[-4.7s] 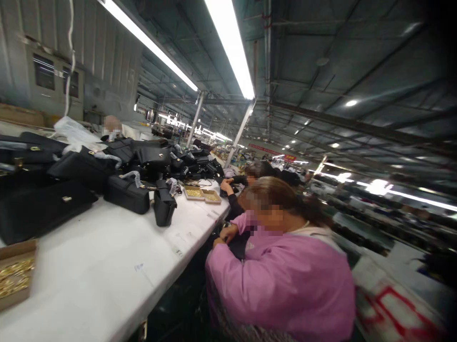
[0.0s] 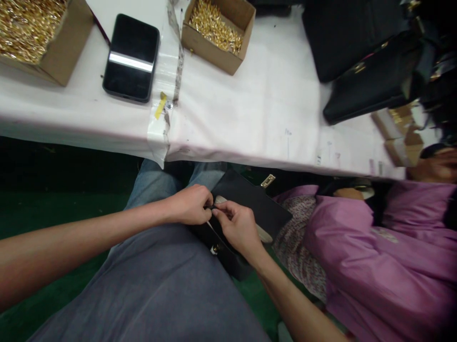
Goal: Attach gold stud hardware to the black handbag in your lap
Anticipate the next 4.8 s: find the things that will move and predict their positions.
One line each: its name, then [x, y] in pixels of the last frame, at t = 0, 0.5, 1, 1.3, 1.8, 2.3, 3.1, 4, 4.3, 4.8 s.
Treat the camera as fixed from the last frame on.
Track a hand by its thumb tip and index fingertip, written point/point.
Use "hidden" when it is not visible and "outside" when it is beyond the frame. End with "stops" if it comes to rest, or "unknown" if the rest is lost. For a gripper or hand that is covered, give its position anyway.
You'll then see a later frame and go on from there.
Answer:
left hand: [208, 211]/[206, 215] [210, 210]/[210, 214] [209, 211]/[208, 214] [209, 211]/[208, 213] [209, 211]/[208, 213] [207, 210]/[209, 214] [222, 220]/[213, 221] [221, 218]/[216, 215] [220, 219]/[215, 216] [214, 214]/[212, 224]
right hand: [214, 210]/[211, 209] [216, 211]/[213, 207] [216, 215]/[215, 206] [215, 214]/[215, 206] [214, 212]/[215, 205] [215, 214]/[218, 200] [219, 214]/[219, 204] [221, 219]/[219, 203] [223, 221]/[217, 207] [218, 223]/[220, 209]

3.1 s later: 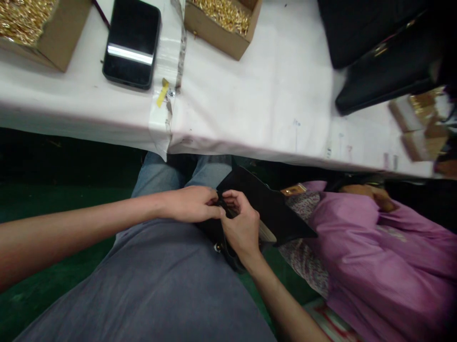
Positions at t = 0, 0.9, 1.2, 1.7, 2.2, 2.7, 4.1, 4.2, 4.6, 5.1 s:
left hand: [225, 212]/[216, 213] [225, 210]/[220, 207] [223, 211]/[218, 208] [218, 206]/[215, 216] [220, 206]/[220, 212] [223, 210]/[218, 212] [220, 209]/[217, 214] [220, 209]/[216, 216] [225, 210]/[221, 212] [222, 213]/[221, 214]
right hand: [222, 206]/[223, 196] [225, 211]/[222, 195] [226, 214]/[221, 199] [221, 215]/[224, 202] [223, 211]/[217, 204] [224, 208]/[217, 205] [221, 213]/[221, 202] [222, 213]/[222, 203] [223, 215]/[220, 205] [223, 216]/[225, 205]

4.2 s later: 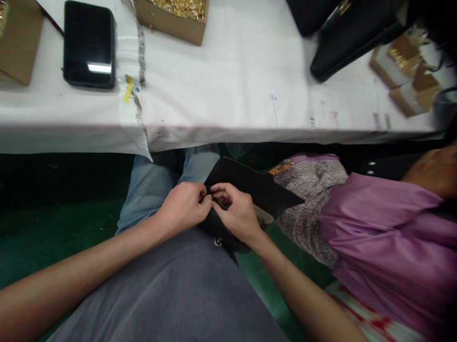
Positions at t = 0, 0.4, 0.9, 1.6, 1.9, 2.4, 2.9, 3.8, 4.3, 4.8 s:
black handbag with gold clasp: [243, 201] [241, 200] [239, 201] [241, 200] [239, 203] [235, 208] [230, 175] hidden hidden [225, 182]
left hand: [209, 196]/[206, 203] [212, 195]/[211, 198] [210, 199]/[210, 201] [205, 199]/[208, 198] [204, 195]/[213, 179] [201, 192]/[208, 193] [197, 200]/[207, 189] unknown
right hand: [211, 199]/[210, 190] [213, 201]/[209, 192] [212, 202]/[213, 191] [216, 200]/[213, 188] [216, 196]/[218, 187] [210, 197]/[225, 189] [223, 174]/[223, 175] unknown

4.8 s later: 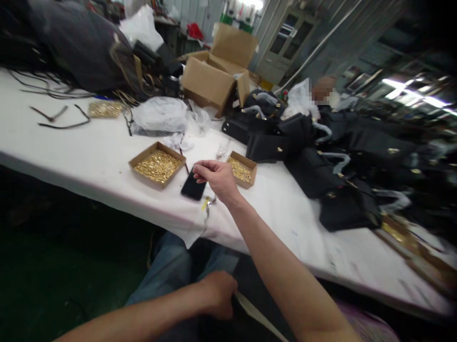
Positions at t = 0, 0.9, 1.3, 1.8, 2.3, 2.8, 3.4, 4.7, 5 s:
black handbag with gold clasp: [253, 309] [257, 341] [256, 341] [253, 340] outside outside outside [256, 335] [255, 336]
small gold stud: [194, 170] [267, 238] [257, 261] [233, 301] [232, 300] [229, 300] hidden hidden hidden
left hand: [226, 320]/[229, 308] [226, 298]/[233, 302] [225, 297]/[232, 301] [226, 302]/[229, 304] [226, 303]/[230, 304] [226, 304]/[229, 307] [226, 307]/[229, 309] stops
right hand: [194, 168]/[194, 168] [268, 238]/[269, 237] [261, 260]/[260, 262] [236, 304]/[231, 306] [236, 307]/[232, 307] [234, 302]/[230, 305] [233, 305]/[233, 302] stops

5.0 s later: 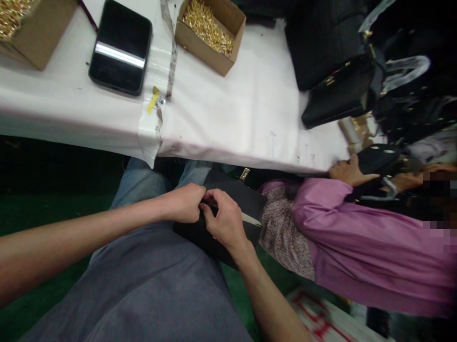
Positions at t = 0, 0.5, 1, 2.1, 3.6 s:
left hand: [197, 207]/[202, 207] [208, 218]/[218, 196] [204, 256]/[210, 210] [202, 251]/[204, 217] [198, 253]/[200, 216]
right hand: [205, 205]/[204, 200] [207, 210]/[210, 205] [216, 216]/[211, 212] [209, 217]/[203, 216] [217, 230]/[207, 233]

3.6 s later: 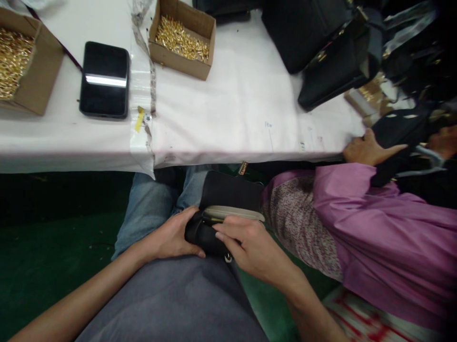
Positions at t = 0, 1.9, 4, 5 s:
black handbag with gold clasp: [225, 217] [232, 215] hidden [221, 276]
left hand: [206, 259]/[205, 221] [187, 263]/[200, 212] unknown
right hand: [221, 233]/[212, 238] [216, 252]/[219, 251] unknown

